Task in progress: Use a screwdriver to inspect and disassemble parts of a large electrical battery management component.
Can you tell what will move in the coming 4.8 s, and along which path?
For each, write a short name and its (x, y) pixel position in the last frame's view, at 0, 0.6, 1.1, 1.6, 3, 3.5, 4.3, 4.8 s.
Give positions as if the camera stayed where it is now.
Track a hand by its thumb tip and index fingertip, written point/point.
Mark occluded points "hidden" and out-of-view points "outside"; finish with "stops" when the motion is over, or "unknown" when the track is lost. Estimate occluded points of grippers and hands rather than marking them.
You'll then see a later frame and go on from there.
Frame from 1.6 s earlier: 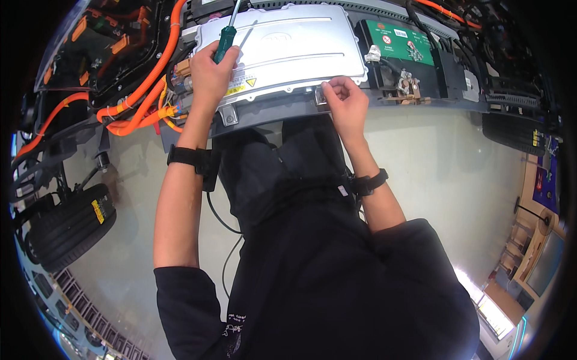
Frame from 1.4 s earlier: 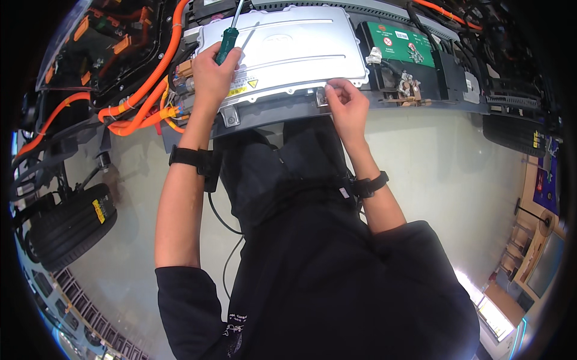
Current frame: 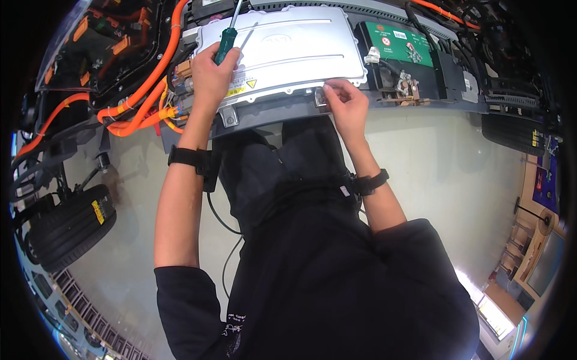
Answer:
small silver screw: hidden hidden hidden (442, 70) (258, 97) stops
right hand: (326, 89)/(328, 87) (324, 87)/(327, 89) (318, 110)/(323, 103) (443, 74)/(445, 76) (267, 100)/(264, 95) (264, 99)/(261, 94) (263, 99)/(264, 95) (261, 101)/(267, 95)

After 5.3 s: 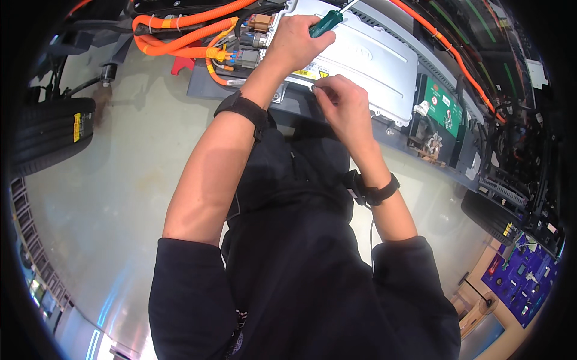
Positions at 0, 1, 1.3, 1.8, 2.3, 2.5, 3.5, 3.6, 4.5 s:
green-handled screwdriver: (334, 18) (332, 17) (332, 17) (333, 18) (328, 16) (322, 18) (412, 182) (415, 180) (414, 163)
left hand: (333, 37)/(322, 36) (332, 36)/(319, 37) (332, 36)/(318, 38) (333, 37)/(320, 37) (328, 36)/(318, 36) (318, 43)/(315, 41) (384, 181)/(385, 181) (387, 185)/(388, 185) (392, 177)/(385, 170)
right hand: (319, 92)/(322, 89) (317, 93)/(322, 87) (318, 92)/(321, 87) (316, 93)/(321, 88) (310, 90)/(319, 87) (311, 108)/(322, 98) (336, 236)/(333, 237) (347, 231)/(343, 232) (347, 226)/(344, 226)

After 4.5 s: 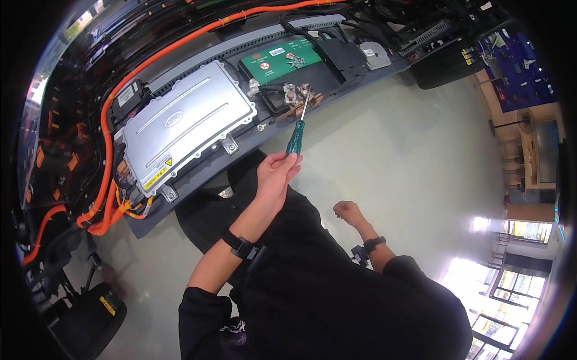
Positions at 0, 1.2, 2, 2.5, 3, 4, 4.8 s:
left hand: (293, 155)/(289, 155) (282, 155)/(278, 155) stops

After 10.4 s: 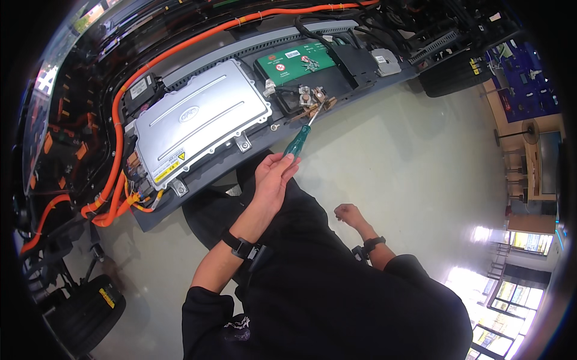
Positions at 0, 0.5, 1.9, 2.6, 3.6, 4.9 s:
green-handled screwdriver: (306, 130) hidden (305, 130) (300, 149) (147, 119) (150, 120)

